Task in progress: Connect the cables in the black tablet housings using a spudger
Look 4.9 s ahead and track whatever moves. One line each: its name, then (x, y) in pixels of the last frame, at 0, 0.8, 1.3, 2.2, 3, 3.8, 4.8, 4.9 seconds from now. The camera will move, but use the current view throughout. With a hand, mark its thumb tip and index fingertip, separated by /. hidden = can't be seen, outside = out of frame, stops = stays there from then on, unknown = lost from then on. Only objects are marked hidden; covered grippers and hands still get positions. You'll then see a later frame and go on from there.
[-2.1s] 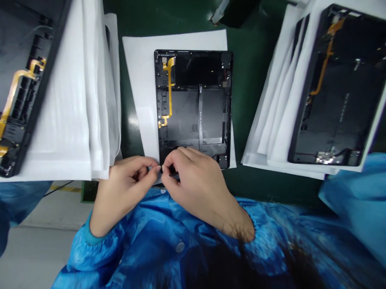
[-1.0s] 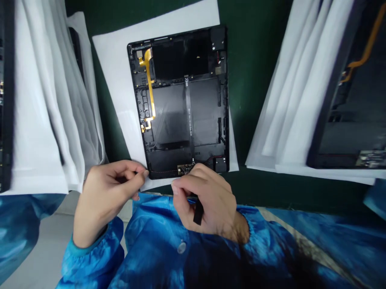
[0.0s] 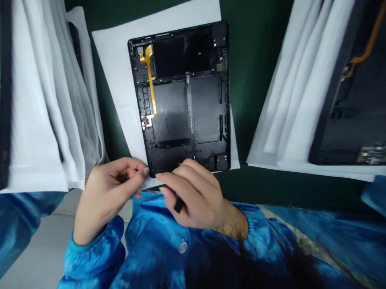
black spudger: (179, 203) (182, 193) (180, 189) (180, 187) (179, 188) (177, 175) stops
right hand: (167, 187)/(157, 179) (167, 183)/(164, 179) (167, 183)/(162, 177) (166, 180)/(163, 179) (164, 182)/(161, 178) (162, 174)/(165, 173) (160, 171)/(163, 173) (161, 170)/(163, 172)

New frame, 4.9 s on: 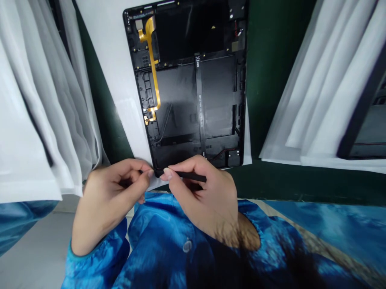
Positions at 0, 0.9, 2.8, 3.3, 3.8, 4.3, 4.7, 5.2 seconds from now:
black spudger: (186, 175) (184, 175) (184, 198) (186, 194) (190, 189) (194, 184) stops
left hand: (153, 172)/(150, 174) (152, 173)/(149, 174) (142, 192)/(142, 197) (157, 177)/(162, 172) (159, 177)/(170, 167) (162, 177)/(172, 169) (164, 177)/(173, 169) (164, 179)/(170, 173)
right hand: (167, 171)/(169, 172) (165, 173)/(171, 171) (175, 189)/(173, 199) (179, 185)/(176, 191) unknown

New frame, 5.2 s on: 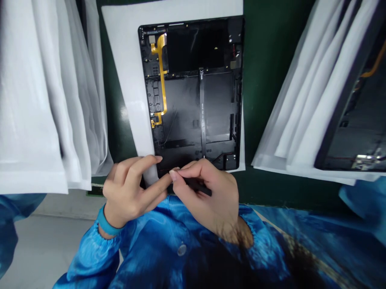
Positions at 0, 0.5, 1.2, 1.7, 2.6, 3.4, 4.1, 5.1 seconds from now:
black spudger: (193, 183) (201, 186) (195, 182) (195, 179) (195, 179) (208, 181) (213, 188) (218, 193)
left hand: (163, 180)/(170, 174) (150, 176)/(158, 172) (164, 178)/(168, 172) (161, 179)/(170, 173) (162, 182)/(171, 173) (162, 182)/(173, 172) (162, 181)/(175, 169) (169, 185)/(186, 167)
right hand: (173, 173)/(179, 178) (179, 175)/(185, 179) (175, 171)/(182, 180) (174, 170)/(182, 179) (175, 170)/(183, 180) (188, 171)/(197, 179) (190, 172)/(194, 178) (197, 183)/(205, 179)

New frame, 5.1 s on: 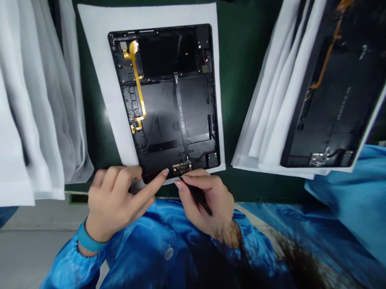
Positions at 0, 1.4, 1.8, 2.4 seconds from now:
black spudger: (195, 193) (173, 205) (163, 202) (184, 203)
right hand: (177, 184)/(183, 181) (158, 193)/(163, 197) (150, 191)/(156, 199) (168, 184)/(174, 191)

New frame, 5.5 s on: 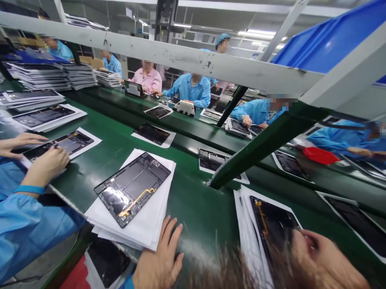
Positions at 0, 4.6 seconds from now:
black tablet housing: (279, 237) (289, 242)
black tablet housing: (133, 188) (196, 237)
white foam sheet: (247, 225) (261, 233)
left hand: (178, 249)/(182, 224) (176, 246)/(166, 230)
right hand: (289, 233)/(289, 238) (225, 248)/(222, 262)

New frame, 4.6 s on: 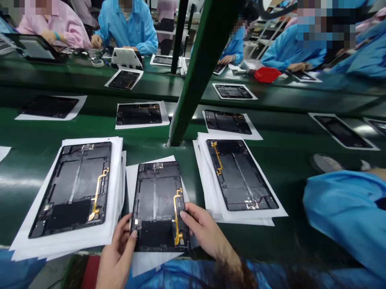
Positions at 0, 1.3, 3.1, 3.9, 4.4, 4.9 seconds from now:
black spudger: hidden (258, 216) (205, 202) (193, 224) (196, 216) (186, 203)
black tablet housing: (159, 206) (202, 263) hidden (164, 198) (163, 195) (163, 192)
white foam sheet: (151, 258) (151, 258) (151, 258) (151, 258) (167, 244) (141, 196)
right hand: (178, 210)/(180, 220) (224, 209)/(221, 217) (201, 198)/(194, 206) (198, 219)/(184, 221) (201, 210)/(187, 213) (181, 203)/(178, 208)

